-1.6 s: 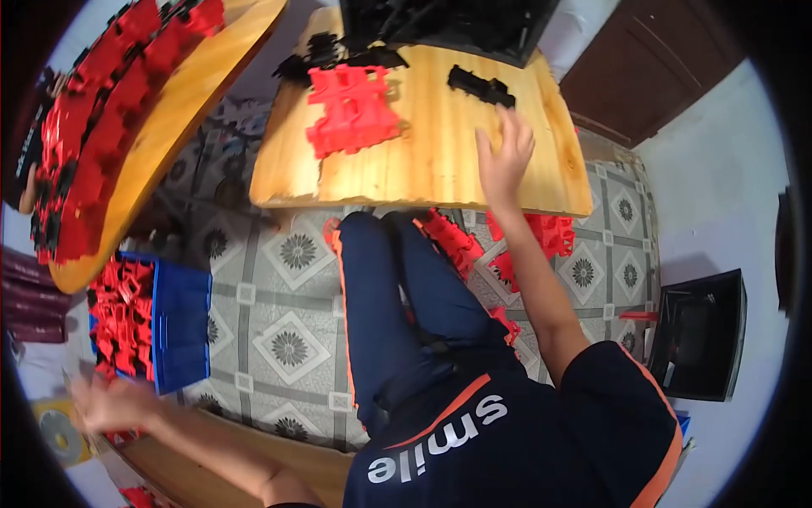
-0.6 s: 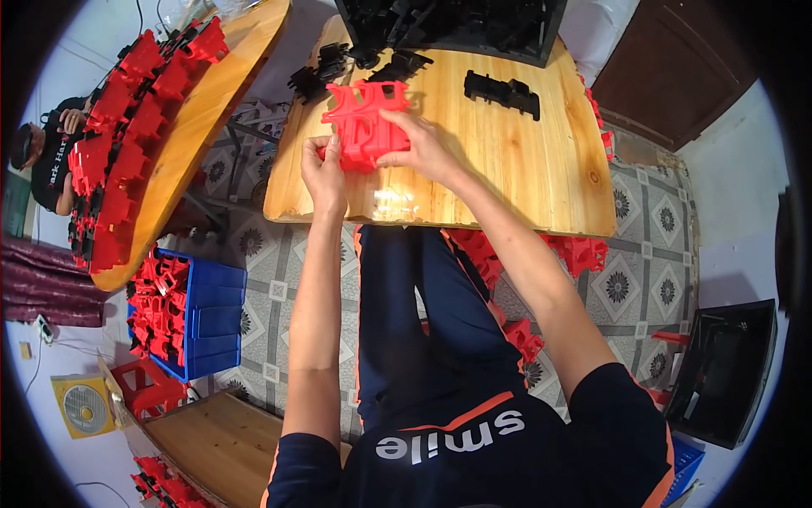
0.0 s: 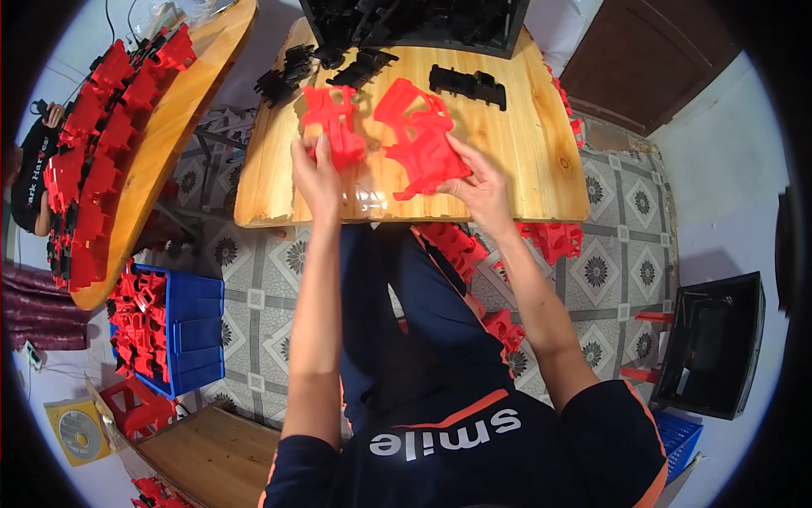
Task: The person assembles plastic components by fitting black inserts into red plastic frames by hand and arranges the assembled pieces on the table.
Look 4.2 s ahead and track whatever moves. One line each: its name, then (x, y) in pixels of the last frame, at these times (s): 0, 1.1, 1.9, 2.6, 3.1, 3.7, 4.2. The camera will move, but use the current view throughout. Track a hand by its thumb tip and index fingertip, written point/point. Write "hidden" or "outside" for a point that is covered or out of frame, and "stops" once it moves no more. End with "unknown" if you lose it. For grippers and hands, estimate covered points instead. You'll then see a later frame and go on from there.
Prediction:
red plastic frame: (421, 137) (380, 244) (367, 223) (350, 253) (283, 255) (123, 392) (127, 474)
black plastic insert: (468, 86) (468, 86) (410, 163) (376, 243) (300, 234) (115, 396) hidden
left hand: (319, 141)/(315, 146) (338, 248)/(350, 222) (333, 235)/(305, 213) (348, 241)/(307, 214) (267, 234)/(239, 218) (120, 392)/(125, 402) (114, 447)/(125, 454)
right hand: (433, 188)/(444, 138) (484, 91)/(479, 79) (432, 187)/(428, 165) (373, 251)/(381, 209) (324, 258)/(310, 217) (258, 320)/(238, 294) (369, 302)/(363, 285)

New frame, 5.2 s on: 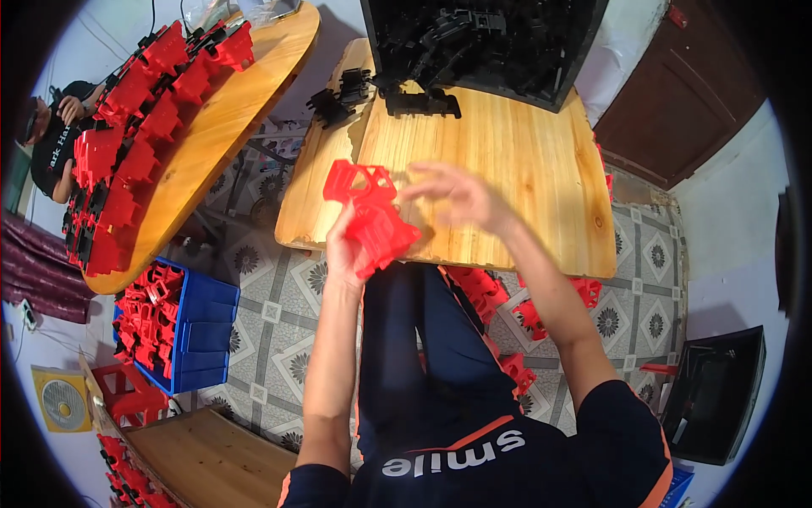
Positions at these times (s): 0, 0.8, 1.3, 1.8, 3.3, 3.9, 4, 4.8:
red plastic frame: (369, 216) (363, 288) (358, 306) (371, 287) (341, 287) outside hidden hidden
black plastic insert: (422, 103) (415, 149) (468, 177) (467, 196) (325, 304) outside outside hidden
left hand: (343, 198)/(373, 188) (331, 285)/(339, 259) (326, 301)/(334, 271) (339, 282)/(329, 257) (326, 273)/(300, 251) outside outside outside
right hand: (424, 203)/(416, 166) (429, 165)/(428, 133) (482, 156)/(481, 150) (487, 190)/(490, 182) (383, 290)/(371, 228) (266, 378)/(235, 344) (275, 369)/(251, 350) (380, 374)/(365, 367)

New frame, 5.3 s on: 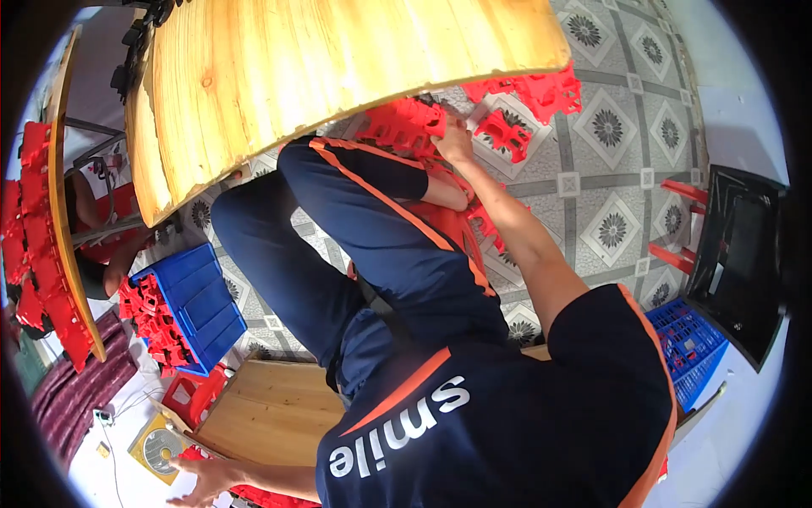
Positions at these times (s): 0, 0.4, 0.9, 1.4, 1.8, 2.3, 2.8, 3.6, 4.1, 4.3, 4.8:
stack of red plastic frames: (403, 127) (431, 138) (473, 157) (521, 182) (341, 59) (195, 45) (168, 66) stops
red plastic frame: hidden hidden hidden hidden hidden hidden hidden hidden (343, 216) (284, 237) (181, 253)
red plastic frame: (483, 225) (483, 225) (483, 225) (483, 225) (483, 225) (483, 225) (493, 217) (504, 237) (542, 208) (620, 180) outside
left hand: (166, 452)/(170, 494) (205, 356)/(169, 374) (256, 274)/(215, 269) (451, 255)/(475, 202) (280, 237)/(137, 163) (120, 69)/(92, 93) unknown
right hand: (427, 134)/(439, 115) (429, 169)/(445, 143) (440, 156)/(452, 131) (535, 209)/(531, 165) (442, 60)/(405, 76) (507, 72)/(455, 85) (482, 240)/(521, 215) (474, 233)/(490, 198) (552, 205)/(582, 198) (642, 173)/(675, 156) outside

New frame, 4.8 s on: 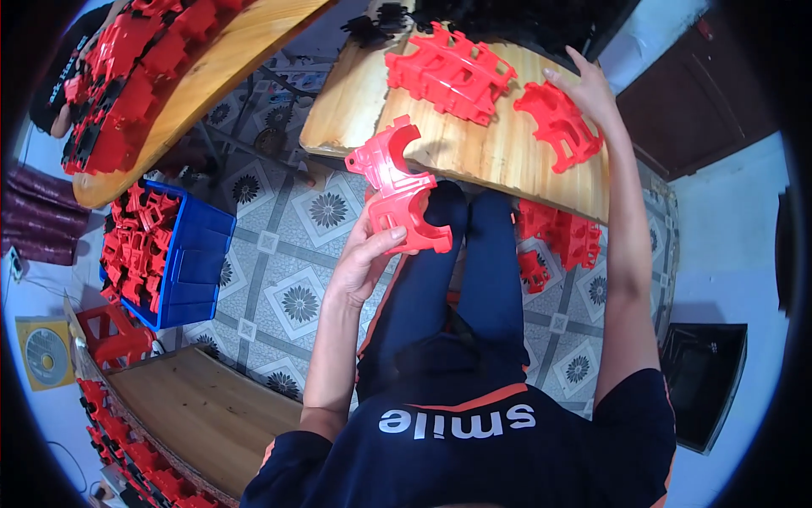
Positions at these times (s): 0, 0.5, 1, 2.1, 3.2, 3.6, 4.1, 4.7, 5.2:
red plastic frame: (400, 188) (394, 164) (393, 160) (407, 177) (163, 485) outside hidden hidden hidden
black plastic insert: hidden hidden (472, 29) (427, 158) (156, 480) outside hidden hidden hidden
red plastic frame: hidden hidden hidden hidden hidden hidden hidden (487, 82) (521, 113)
left hand: (405, 230)/(398, 190) (362, 194)/(339, 147) (335, 160)/(370, 142) (369, 153)/(405, 139) (194, 465)/(178, 501) outside outside (427, 63)/(423, 41) (443, 87)/(408, 62)
right hand: (542, 78)/(563, 50) (446, 150)/(436, 146) (495, 28)/(486, 18) (440, 184)/(448, 170) (276, 309)/(218, 243) (302, 251)/(282, 238) (340, 267)/(325, 251) (459, 116)/(469, 91) (531, 147)/(535, 136)

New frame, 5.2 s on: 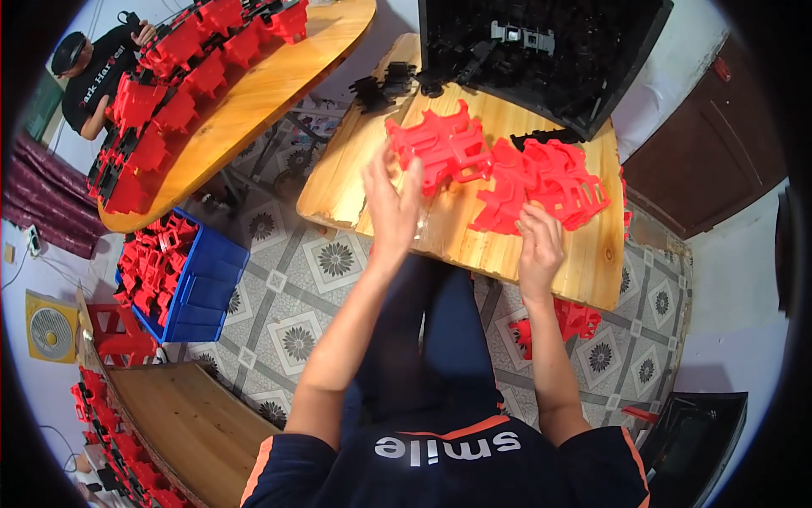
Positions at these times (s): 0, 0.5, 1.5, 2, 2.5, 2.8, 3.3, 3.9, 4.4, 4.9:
red plastic frame: (507, 188) (450, 257) (308, 262) (368, 299) (375, 282) (380, 281) (371, 291) (364, 305) (147, 305) (55, 171)
black plastic insert: hidden hidden (431, 155) (494, 232) (480, 232) (421, 265) (402, 278) (380, 293) (168, 290) (53, 162)
left hand: (425, 166)/(394, 138) (396, 244)/(462, 233) (282, 282)/(349, 227) (322, 305)/(371, 255) (340, 271)/(362, 248) (365, 270)/(375, 241) (365, 276)/(374, 238) (356, 284)/(314, 243) (185, 288)/(154, 297) (48, 158)/(41, 182)
right hand: (517, 223)/(519, 212) (499, 306)/(506, 296) (436, 149)/(435, 104) (521, 232)/(523, 213) (473, 261)/(478, 235) (428, 305)/(424, 276) (410, 317)/(402, 293) (363, 263)/(366, 216) (251, 276)/(222, 206) outside

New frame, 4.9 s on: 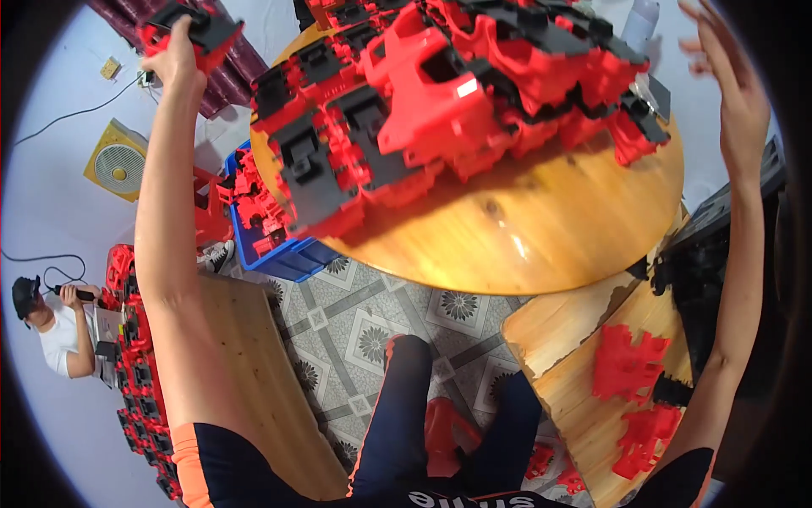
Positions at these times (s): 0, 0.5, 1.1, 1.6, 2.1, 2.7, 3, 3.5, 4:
red plastic frame: (190, 41) (268, 35) outside stops
black plastic insert: (193, 25) (271, 35) (272, 1) stops
red and black assembled piece: (279, 95) (279, 95) (266, 92) (265, 66) (240, 33) stops
red and black assembled piece: (311, 175) (311, 175) (311, 175) (311, 175) (281, 160) (214, 32) stops
red and black assembled piece: (431, 89) (431, 89) (431, 89) (431, 89) (431, 89) (431, 89) (393, 84) outside (334, 0)
red and black assembled piece: (533, 51) (533, 51) (533, 51) (533, 51) (533, 51) (533, 51) (533, 51) (516, 42) outside
left hand: (187, 16)/(165, 39) (277, 36)/(281, 38) (269, 94)/(255, 102) (268, 70)/(254, 78) (305, 196)/(298, 168) (258, 115)/(221, 119) (426, 101)/(345, 81) outside/(322, 8) outside/(313, 15)

